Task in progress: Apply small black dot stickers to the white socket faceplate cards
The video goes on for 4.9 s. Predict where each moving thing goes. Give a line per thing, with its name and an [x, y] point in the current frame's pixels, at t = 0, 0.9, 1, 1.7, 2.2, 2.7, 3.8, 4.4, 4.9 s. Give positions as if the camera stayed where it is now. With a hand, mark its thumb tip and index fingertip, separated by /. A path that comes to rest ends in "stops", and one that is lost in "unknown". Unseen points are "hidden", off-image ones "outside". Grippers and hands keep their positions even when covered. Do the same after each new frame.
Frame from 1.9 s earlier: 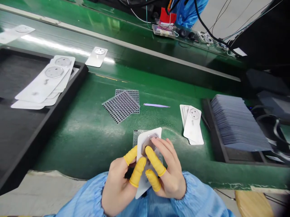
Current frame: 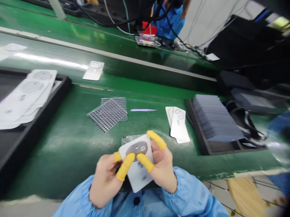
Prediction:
white faceplate card: [138, 163] [183, 124] stops
white faceplate card: [94, 71] [94, 71] [94, 71] [94, 71] [94, 71] [94, 71] [111, 65] [141, 132] [136, 127]
clear, nearly empty sticker sheet: [128, 139] [128, 139] [130, 155] [135, 157] [139, 154] [139, 156] [125, 143] stops
left hand: [133, 161]/[138, 165] [120, 148]/[119, 141] [122, 146]/[121, 138] [131, 155]/[128, 150] [132, 159]/[131, 153] [125, 153]/[129, 151] [116, 69]/[114, 70] [146, 162]/[147, 143] [145, 159]/[149, 140]
right hand: [140, 157]/[147, 135] [161, 130]/[164, 118] [139, 147]/[133, 142] [143, 155]/[139, 151] [132, 157]/[127, 152] [134, 145]/[132, 145] [150, 137]/[147, 134] [148, 149]/[143, 141] [146, 155]/[141, 139]

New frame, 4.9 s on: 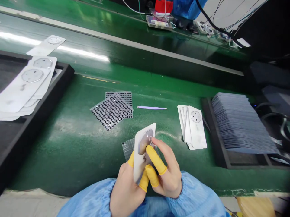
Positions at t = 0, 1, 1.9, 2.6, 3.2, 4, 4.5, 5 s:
white faceplate card: [143, 154] [141, 152] [95, 171] [118, 185] [119, 183] [45, 174] hidden [136, 191]
clear, nearly empty sticker sheet: [129, 149] [129, 149] [136, 158] [145, 165] [143, 179] [110, 148] [77, 126] [66, 128]
left hand: [150, 169]/[156, 148] [146, 169]/[154, 155] [107, 150]/[104, 151] [133, 162]/[138, 160] [128, 162]/[132, 166] [90, 138]/[96, 135] outside [148, 193]/[149, 173]
right hand: [153, 169]/[148, 150] [147, 171]/[146, 147] [139, 160]/[138, 145] [147, 162]/[139, 161] [137, 159]/[132, 155] [145, 149]/[142, 148] [148, 151]/[145, 148] [152, 167]/[144, 164]

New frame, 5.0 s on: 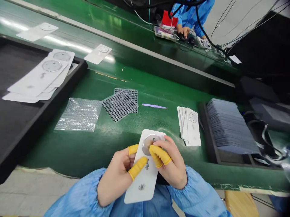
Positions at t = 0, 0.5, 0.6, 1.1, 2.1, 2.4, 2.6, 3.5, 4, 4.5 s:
white faceplate card: [145, 166] [147, 160] [146, 159] [145, 156] [145, 159] [178, 152] [195, 133] [196, 128] stops
sheet of black dot stickers: [119, 105] [119, 105] [119, 105] [119, 105] [119, 105] [119, 105] [119, 105] [119, 105] [134, 145] [137, 144]
left hand: [154, 168]/[154, 155] [143, 169]/[147, 168] [143, 168]/[146, 167] [140, 165]/[145, 166] [145, 153]/[149, 156] [142, 146]/[147, 138] [133, 143]/[135, 134] [113, 133]/[115, 127] [138, 154]/[138, 152] [138, 159]/[138, 154]
right hand: [156, 153]/[150, 148] [149, 173]/[147, 158] [150, 172]/[147, 157] [150, 169]/[145, 151] [150, 151]/[155, 137] [179, 139]/[187, 123] [197, 124]/[206, 115] [131, 116]/[127, 116] [145, 155]/[141, 149] [141, 153]/[135, 149]

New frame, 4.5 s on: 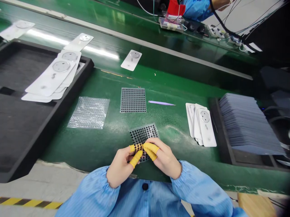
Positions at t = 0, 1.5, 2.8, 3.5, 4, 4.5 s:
white faceplate card: [131, 60] [140, 44] [155, 143] [153, 144] [150, 148] [148, 151]
left hand: [146, 157]/[146, 152] [146, 49]/[143, 49] [149, 157]/[150, 144] [149, 151]/[144, 140] [155, 148]/[153, 140] [152, 149]/[152, 143]
right hand: [149, 151]/[143, 147] [159, 136]/[161, 125] [162, 156]/[160, 139] [157, 155]/[157, 135] [158, 146]/[157, 136] [156, 149]/[156, 137]

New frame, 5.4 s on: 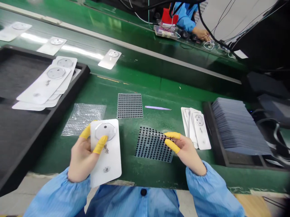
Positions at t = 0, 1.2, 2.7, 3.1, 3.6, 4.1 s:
white faceplate card: [106, 151] [141, 170] [142, 166] [143, 160] [148, 170] [145, 175]
sheet of black dot stickers: [155, 145] [155, 142] [141, 131] stops
left hand: [110, 138]/[101, 126] [148, 153]/[149, 145] [137, 167]/[140, 166] [135, 163]/[139, 169] [145, 160]/[145, 152] [148, 152]/[145, 156]
right hand: [165, 142]/[163, 136] [153, 150]/[146, 145] [149, 171]/[141, 161] [146, 172]/[141, 154] [157, 162]/[159, 140] [154, 165]/[155, 149]

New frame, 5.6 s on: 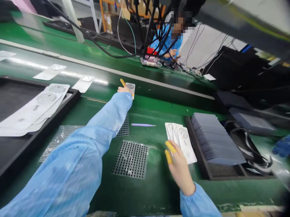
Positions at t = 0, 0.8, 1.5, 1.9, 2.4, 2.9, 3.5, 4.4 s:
white faceplate card: [130, 90] [120, 166] [123, 168] [110, 176] [123, 178] [128, 176] [126, 177] [126, 172]
sheet of black dot stickers: [131, 159] [138, 167] [134, 170] [140, 157] stops
left hand: [136, 92]/[133, 90] [123, 170]/[122, 165] [125, 178]/[129, 172] [110, 184]/[98, 161] [126, 193]/[120, 168] [129, 193]/[129, 173] [130, 196]/[129, 170] [127, 192]/[130, 177]
right hand: [167, 153]/[165, 143] [149, 161]/[153, 146] [136, 169]/[132, 165] [137, 171]/[135, 165] [132, 189]/[128, 174] [136, 186]/[130, 173] [135, 196]/[131, 171] [128, 192]/[131, 166]

